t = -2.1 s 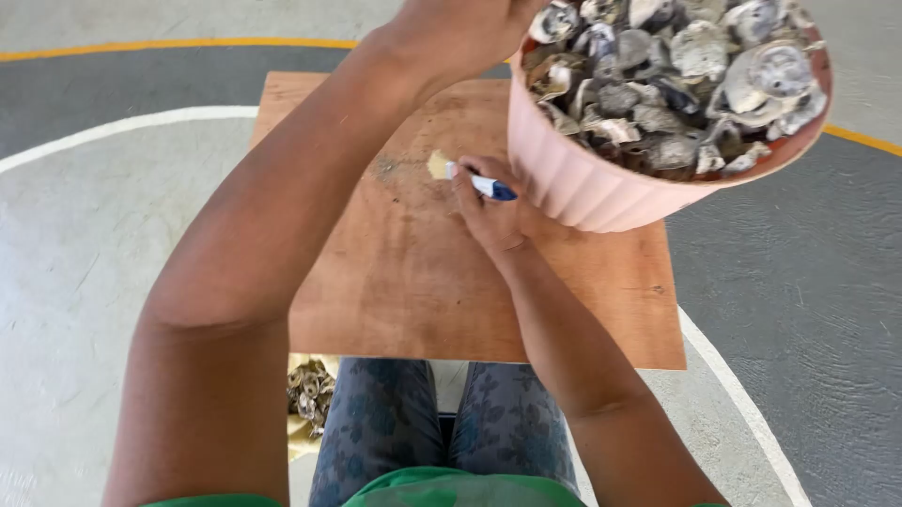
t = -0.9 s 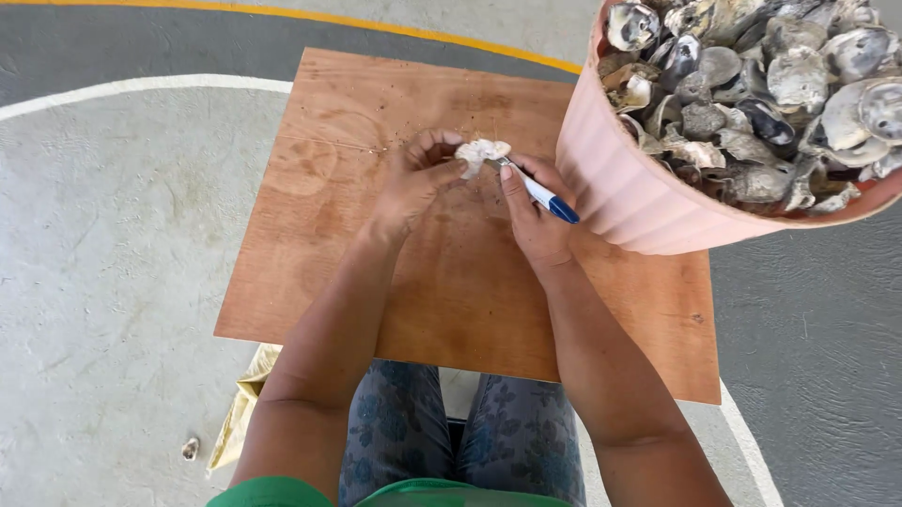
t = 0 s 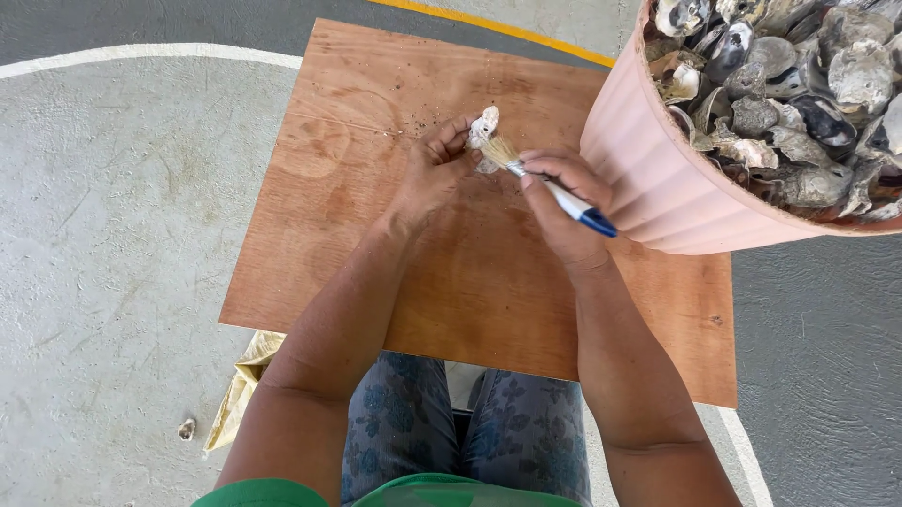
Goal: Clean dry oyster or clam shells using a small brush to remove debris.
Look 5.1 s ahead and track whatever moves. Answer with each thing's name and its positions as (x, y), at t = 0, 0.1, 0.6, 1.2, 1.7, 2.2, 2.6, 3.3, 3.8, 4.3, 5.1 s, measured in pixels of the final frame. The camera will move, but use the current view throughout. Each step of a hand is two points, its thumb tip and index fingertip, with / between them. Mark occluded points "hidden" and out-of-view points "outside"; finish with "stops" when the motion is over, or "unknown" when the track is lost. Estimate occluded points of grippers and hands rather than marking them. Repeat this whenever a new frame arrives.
small paintbrush with white and blue handle: (547, 184) (560, 175) (554, 173) (542, 186) (551, 183) (550, 188) (546, 183) (546, 178) (566, 173) (555, 178) (554, 178)
left hand: (480, 157)/(484, 118) (482, 158)/(489, 124) (487, 164)/(490, 134) (485, 165)/(488, 119) (479, 157)/(481, 115) (470, 133)/(471, 111) (477, 135)/(486, 124) (474, 136)/(482, 123) (469, 134)/(478, 119) stops
right hand: (523, 177)/(523, 166) (535, 168)/(535, 159) (532, 168)/(536, 154) (527, 177)/(525, 165) (531, 179)/(530, 163) (528, 186)/(525, 168) (522, 181)/(523, 160) (523, 178)/(524, 155) (539, 173)/(540, 152) (529, 178)/(528, 159) (528, 175)/(527, 159)

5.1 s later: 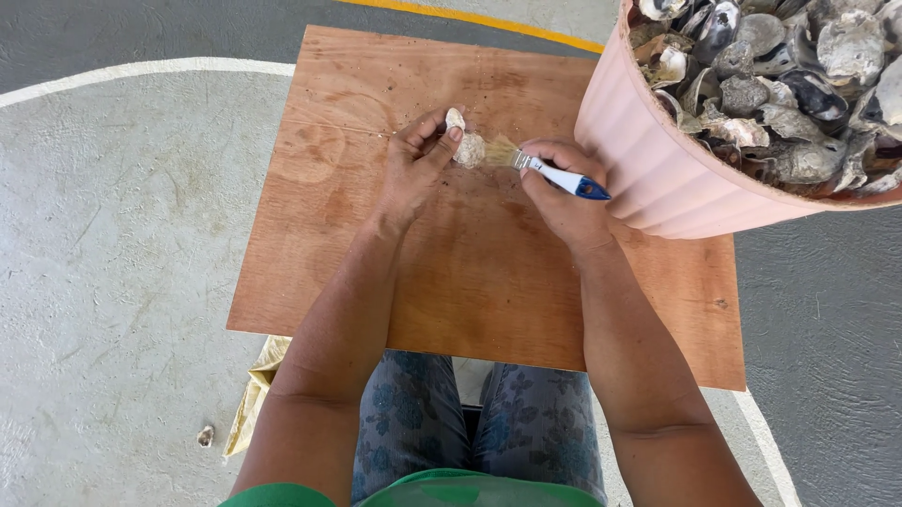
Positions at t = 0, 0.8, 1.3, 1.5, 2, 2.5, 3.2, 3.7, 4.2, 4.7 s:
small paintbrush with white and blue handle: (548, 172) (550, 169) (556, 165) (543, 171) (530, 174) (539, 173) (539, 168) (538, 170) (528, 174) (540, 176)
left hand: (457, 132)/(463, 112) (452, 127)/(454, 113) (454, 125)/(445, 129) (453, 123)/(446, 139) (457, 131)/(459, 136) (453, 123)/(456, 130) (458, 129)/(458, 139) (443, 120)/(444, 127) (441, 120)/(445, 129) (434, 118)/(437, 129)

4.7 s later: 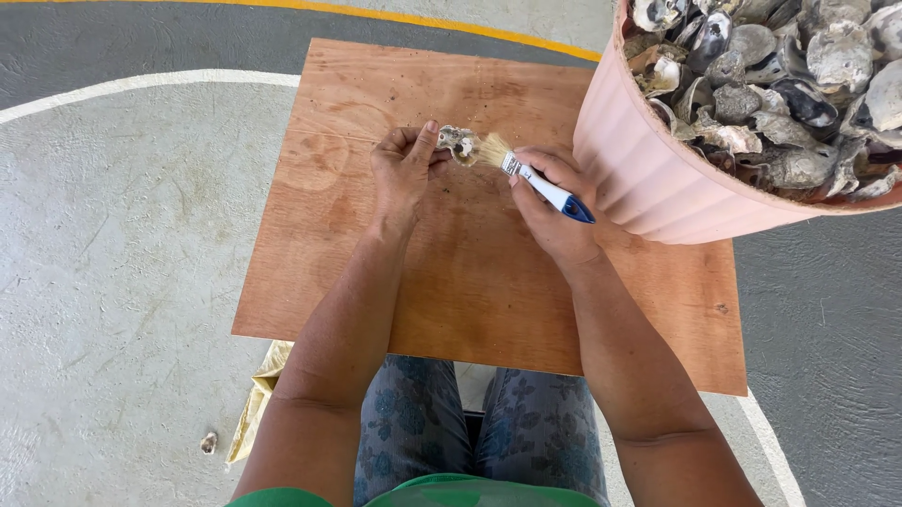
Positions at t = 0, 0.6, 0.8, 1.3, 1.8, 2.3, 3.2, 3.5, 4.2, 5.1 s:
small paintbrush with white and blue handle: (534, 179) (521, 180) (542, 176) (564, 166) (520, 190) (556, 163) (554, 167) (523, 190) (551, 170) (557, 170)
whitish oyster shell: (459, 144) (464, 144) (461, 141) (470, 133) (486, 138) (474, 126) (477, 139) stops
left hand: (431, 124)/(434, 135) (438, 125)/(440, 135) (428, 124)/(432, 119) (454, 145)/(455, 121) (454, 138)/(469, 142) (445, 129)/(461, 147) (452, 131)/(457, 164) (453, 133)/(461, 163) (455, 136)/(456, 171) (458, 140)/(462, 162)
right hand: (513, 176)/(514, 158) (508, 181)/(507, 161) (519, 173)/(521, 157) (538, 160)/(546, 142) (497, 185)/(500, 163) (533, 162)/(535, 142) (532, 165)/(535, 143) (499, 192)/(497, 170) (531, 167)/(531, 148) (539, 167)/(541, 149)

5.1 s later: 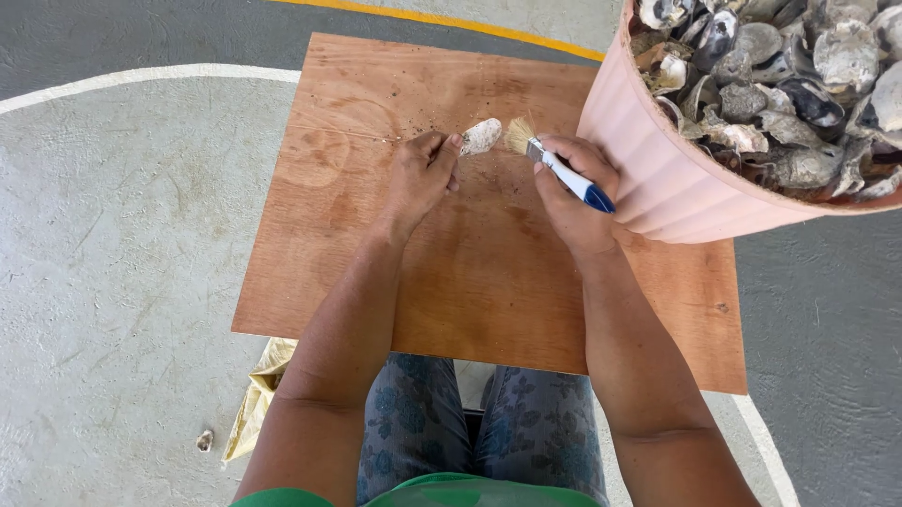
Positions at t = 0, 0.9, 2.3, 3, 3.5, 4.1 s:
small paintbrush with white and blue handle: (558, 166) (554, 165) (554, 172) (555, 169) (540, 171) (535, 174)
whitish oyster shell: (479, 138) (481, 143) (478, 157) stops
left hand: (459, 135)/(462, 157) (461, 140)/(454, 163) (468, 160)/(482, 135) stops
right hand: (540, 163)/(542, 144) (535, 163)/(537, 146) (534, 168)/(534, 163) (536, 165)/(536, 159) (525, 172)/(525, 166) (524, 173)/(524, 167)

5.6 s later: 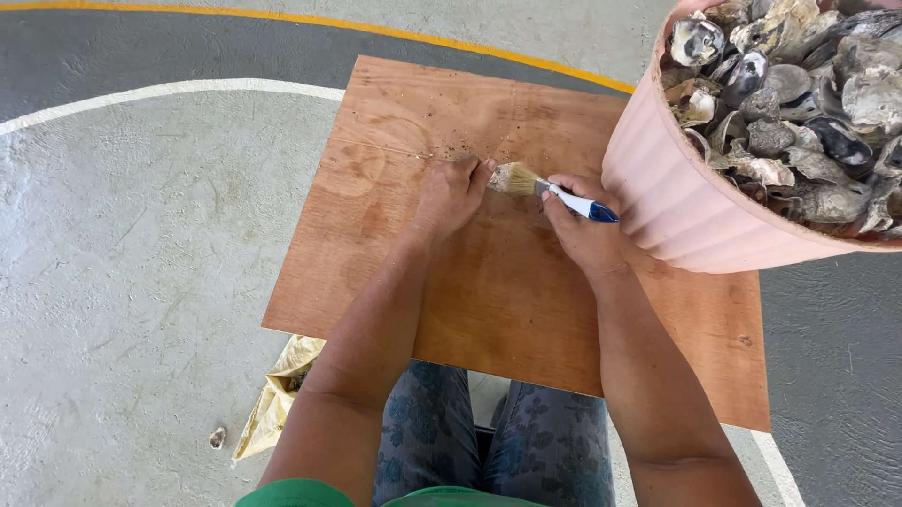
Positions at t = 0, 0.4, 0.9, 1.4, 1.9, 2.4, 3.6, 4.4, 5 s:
small paintbrush with white and blue handle: (558, 194) (553, 199) (566, 193) (562, 197) (556, 194) (558, 195) (565, 211) (573, 215) (568, 227)
whitish oyster shell: (502, 177) (499, 181) (501, 180) (501, 184) (500, 184) (500, 184) (503, 212) (500, 212) (493, 230)
left hand: (492, 160)/(473, 183) (490, 156)/(477, 182) (494, 157)/(477, 186) (493, 159)/(474, 190) (495, 159)/(476, 187) (492, 154)/(480, 179) (497, 183)/(480, 207) (499, 191)/(484, 202) (485, 220)/(481, 220)
right hand: (545, 194)/(546, 182) (531, 195)/(530, 181) (547, 189)/(546, 178) (546, 196)/(547, 186) (541, 189)/(540, 184) (543, 189)/(539, 181) (553, 206)/(551, 203) (554, 211)/(554, 210) (547, 216)/(544, 210)

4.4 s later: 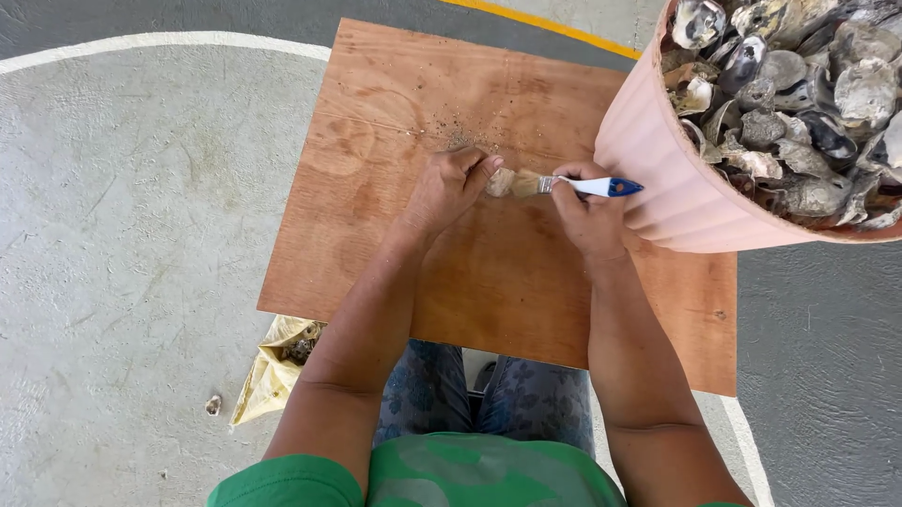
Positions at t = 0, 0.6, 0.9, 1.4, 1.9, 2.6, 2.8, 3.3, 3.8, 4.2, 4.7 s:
small paintbrush with white and blue handle: (575, 184) (570, 198) (559, 207) (553, 208) (566, 206) (561, 206) (554, 208) (567, 205) (560, 205) (583, 190) (595, 179)
whitish oyster shell: (500, 182) (493, 200) (488, 199) (486, 197) (489, 197) (495, 201) (491, 200) (491, 199) (487, 197) (453, 174) (311, 343)
left hand: (499, 159)/(483, 170) (484, 190)/(479, 189) (481, 188)/(475, 187) (477, 187)/(474, 185) (479, 187)/(476, 184) (480, 188)/(481, 183) (480, 189)/(482, 183) (480, 187)/(481, 183) (476, 184)/(473, 183) (432, 169)/(432, 165) (307, 335)/(304, 323)
right hand: (555, 181)/(555, 179) (549, 186)/(546, 180) (542, 198)/(541, 191) (536, 200)/(534, 194) (549, 197)/(546, 190) (547, 196)/(542, 189) (536, 199)/(531, 193) (551, 196)/(547, 191) (542, 200)/(540, 202) (574, 173)/(570, 175) (586, 161)/(586, 161)

